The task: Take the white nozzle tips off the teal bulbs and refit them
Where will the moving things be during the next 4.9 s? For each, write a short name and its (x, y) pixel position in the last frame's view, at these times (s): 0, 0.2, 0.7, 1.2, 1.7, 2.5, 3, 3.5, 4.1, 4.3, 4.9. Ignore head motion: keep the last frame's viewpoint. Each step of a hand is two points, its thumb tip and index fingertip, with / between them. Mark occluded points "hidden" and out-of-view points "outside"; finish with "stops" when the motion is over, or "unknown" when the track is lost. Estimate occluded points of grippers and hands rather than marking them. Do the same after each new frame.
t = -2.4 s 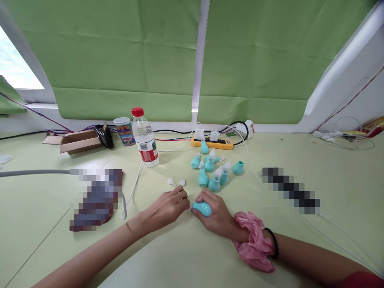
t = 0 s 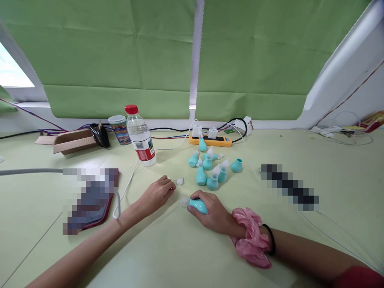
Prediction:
teal bulb: (199, 206) (199, 204) (199, 204) (205, 215) (206, 232) (232, 182) (238, 175) stops
teal bulb: (201, 178) (201, 178) (201, 178) (201, 178) (201, 178) (201, 178) (202, 176) (201, 206) (204, 216) (205, 221) (203, 212)
white nozzle tip: (200, 162) (200, 162) (200, 162) (200, 162) (200, 162) (200, 162) (200, 162) (199, 172) (181, 206) (178, 202) (177, 194)
translucent connector tube: (185, 202) (186, 200) (186, 199) (189, 211) (180, 192) (185, 192) hidden hidden (190, 188) stops
translucent connector tube: hidden hidden hidden hidden hidden hidden hidden (199, 185) (188, 210) (190, 214) (191, 199)
left hand: (173, 187)/(174, 193) (170, 181)/(173, 182) (180, 178)/(182, 166) (195, 206)/(182, 218) (180, 177)/(176, 193) (185, 194)/(189, 175) (204, 184)/(204, 176) (201, 215)/(202, 208) (185, 190)/(177, 208) (181, 182)/(174, 208) (187, 198)/(189, 179)
right hand: (189, 208)/(191, 203) (190, 206)/(192, 200) (189, 207)/(192, 198) (190, 224)/(199, 212) (195, 242)/(205, 228) (231, 180)/(231, 175) (239, 173)/(240, 170) (225, 220)/(223, 189) (193, 220)/(192, 209) (194, 225)/(194, 212) (196, 206)/(192, 206)

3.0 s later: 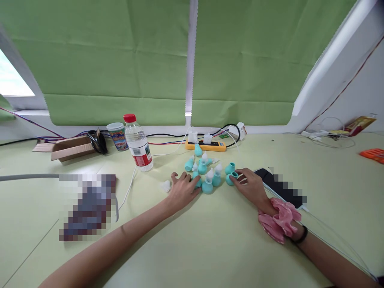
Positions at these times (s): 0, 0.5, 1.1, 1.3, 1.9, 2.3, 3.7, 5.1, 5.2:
teal bulb: (197, 180) (195, 208) (197, 218) (198, 222) (197, 214) (197, 214) (196, 215) (192, 229) (192, 231)
white nozzle tip: (195, 166) (192, 176) (176, 209) (173, 205) (173, 198) hidden (155, 199) stops
translucent connector tube: hidden (193, 188) (182, 212) (183, 216) (185, 202) (187, 199) (191, 196) (180, 221) (178, 222)
left hand: (199, 188)/(199, 180) (195, 217)/(195, 210) (180, 194)/(173, 212) (176, 186)/(169, 211) (183, 202)/(184, 183) (180, 198)/(187, 194) (186, 204)/(190, 204) (191, 209)/(177, 230) (193, 209)/(176, 229)
right hand: (232, 177)/(233, 173) (216, 220)/(215, 192) (187, 223)/(187, 211) (188, 227)/(188, 215) (190, 209)/(187, 209) (193, 205)/(189, 208) (197, 198)/(190, 208) (184, 231)/(184, 234) (186, 233)/(186, 237)

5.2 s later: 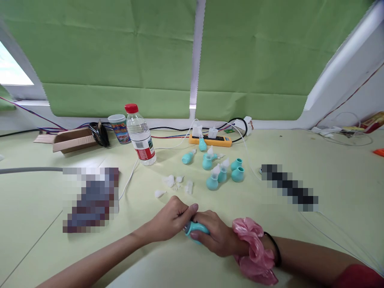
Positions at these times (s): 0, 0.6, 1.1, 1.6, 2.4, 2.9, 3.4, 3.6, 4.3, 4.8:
teal bulb: (197, 230) (200, 227) (207, 199) (229, 191) stops
teal bulb: (187, 158) (187, 158) (188, 159) (184, 169) (182, 217) (195, 220) stops
white nozzle tip: (194, 150) (194, 150) (194, 152) (190, 148) (187, 189) (182, 192) (184, 189) (184, 190) (187, 188) (182, 190)
translucent connector tube: (183, 220) (177, 188) (174, 192) (174, 192) (174, 192) hidden hidden hidden hidden hidden
translucent connector tube: hidden hidden hidden (188, 157) (188, 200) (188, 202) (189, 199) (188, 200) (190, 198) (187, 200)
left hand: (198, 207)/(180, 227) (180, 188)/(178, 187) (191, 164)/(192, 152) (186, 175)/(183, 168) (193, 220)/(185, 211) (184, 205)/(187, 206) (186, 206)/(187, 202) (187, 203)/(186, 204) (185, 203)/(188, 203) (184, 204)/(182, 208)
right hand: (191, 232)/(190, 234) (195, 231)/(193, 228) (204, 200)/(201, 194) (228, 188)/(230, 185) (185, 204)/(182, 201) (190, 194)/(188, 209) (191, 192)/(189, 204) (191, 193)/(189, 208) (193, 191)/(190, 203) (190, 193)/(186, 208)

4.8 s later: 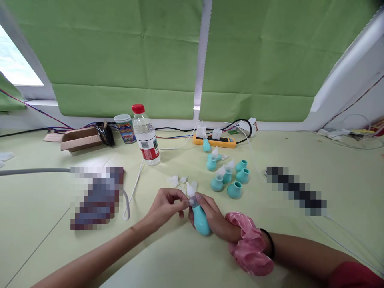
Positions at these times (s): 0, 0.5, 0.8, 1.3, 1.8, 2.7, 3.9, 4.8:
teal bulb: (201, 221) (203, 221) (202, 223) (201, 231) (204, 234) (200, 216) (198, 232) (232, 137)
white nozzle tip: (190, 190) (188, 193) (187, 194) (182, 205) (176, 187) hidden hidden hidden
translucent connector tube: (193, 201) (192, 203) (191, 203) (188, 214) (190, 218) (185, 206) (178, 185) hidden
left hand: (190, 204)/(188, 208) (177, 186)/(178, 190) (178, 187)/(180, 189) (187, 190)/(175, 212) (180, 187)/(177, 186) (188, 208)/(179, 212) (179, 190)/(184, 187) (208, 143)/(201, 139)
right hand: (196, 194)/(192, 208) (195, 193)/(191, 209) (188, 204)/(190, 213) (186, 213)/(188, 226) (188, 222)/(191, 231) (185, 224)/(191, 223) (186, 245)/(197, 239) (228, 136)/(231, 136)

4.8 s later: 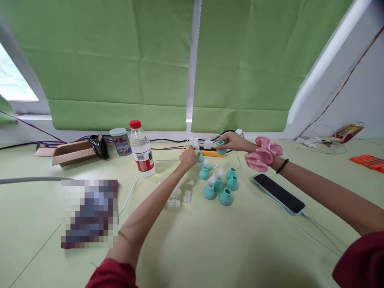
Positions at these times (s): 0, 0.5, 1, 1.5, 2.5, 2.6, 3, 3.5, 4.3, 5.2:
teal bulb: (221, 148) (198, 168) (190, 176) stops
teal bulb: (199, 156) (191, 156) (180, 157) (180, 177) (193, 230) (193, 229) (190, 225) (195, 212) stops
white nozzle tip: (196, 144) (187, 143) (176, 141) (176, 155) (170, 215) (171, 213) (168, 190) hidden hidden hidden
translucent connector tube: hidden hidden (178, 148) (177, 163) (178, 229) (177, 229) (177, 224) (182, 209) (182, 205) (182, 210)
right hand: (217, 147)/(220, 147) (199, 173)/(194, 166) (179, 172)/(182, 171) unknown

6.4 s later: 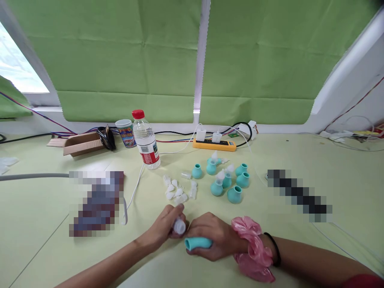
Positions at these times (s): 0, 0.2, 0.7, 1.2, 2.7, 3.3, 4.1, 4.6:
teal bulb: (199, 243) (197, 238) (196, 211) (223, 206) (219, 207) stops
teal bulb: (211, 168) (211, 168) (211, 168) (211, 168) (206, 228) (197, 234) (198, 222) (199, 222)
white nozzle tip: (214, 156) (214, 156) (214, 156) (214, 156) (184, 212) (177, 192) hidden hidden
translucent connector tube: (179, 227) (171, 193) hidden hidden hidden hidden hidden hidden
translucent connector tube: hidden hidden hidden hidden (192, 216) (181, 223) (187, 210) (187, 208)
left hand: (183, 201)/(176, 226) (174, 186)/(175, 196) (195, 202)/(197, 182) (205, 156)/(209, 154) (190, 193)/(178, 219) (180, 196)/(183, 189) (181, 215)/(189, 213) (181, 209)/(187, 205)
right hand: (188, 252)/(188, 244) (187, 253)/(185, 239) (194, 217)/(193, 211) (218, 197)/(223, 198) (195, 228)/(193, 224) (189, 241)/(184, 230) (192, 224)/(190, 212) (193, 223)/(191, 212)

